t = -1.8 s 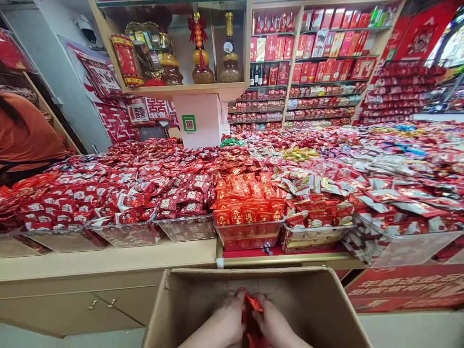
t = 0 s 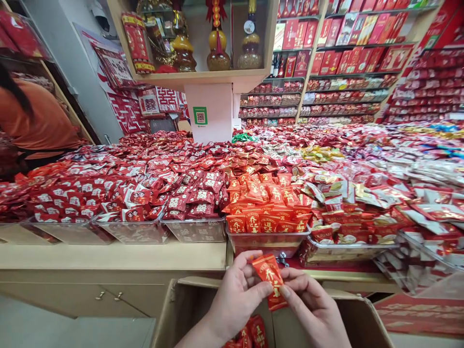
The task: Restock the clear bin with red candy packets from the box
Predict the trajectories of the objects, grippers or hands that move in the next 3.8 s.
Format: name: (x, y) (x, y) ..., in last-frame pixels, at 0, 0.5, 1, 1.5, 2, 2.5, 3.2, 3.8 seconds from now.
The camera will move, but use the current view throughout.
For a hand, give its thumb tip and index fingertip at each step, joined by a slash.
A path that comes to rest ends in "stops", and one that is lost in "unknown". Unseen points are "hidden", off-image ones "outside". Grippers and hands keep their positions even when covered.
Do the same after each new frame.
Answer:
red candy packet with gold characters: (271, 280) (272, 288) (299, 256) (259, 170) (257, 175) (255, 179) (251, 175) (252, 177)
left hand: (275, 284)/(264, 255) (280, 300)/(270, 264) (258, 271)/(259, 260) (256, 276)/(258, 267) stops
right hand: (283, 291)/(283, 290) (283, 296)/(280, 281) (309, 238)/(307, 235) (260, 167)/(264, 167) (257, 169)/(260, 170) (258, 172)/(259, 172) (247, 168)/(251, 169) (249, 173)/(252, 174)

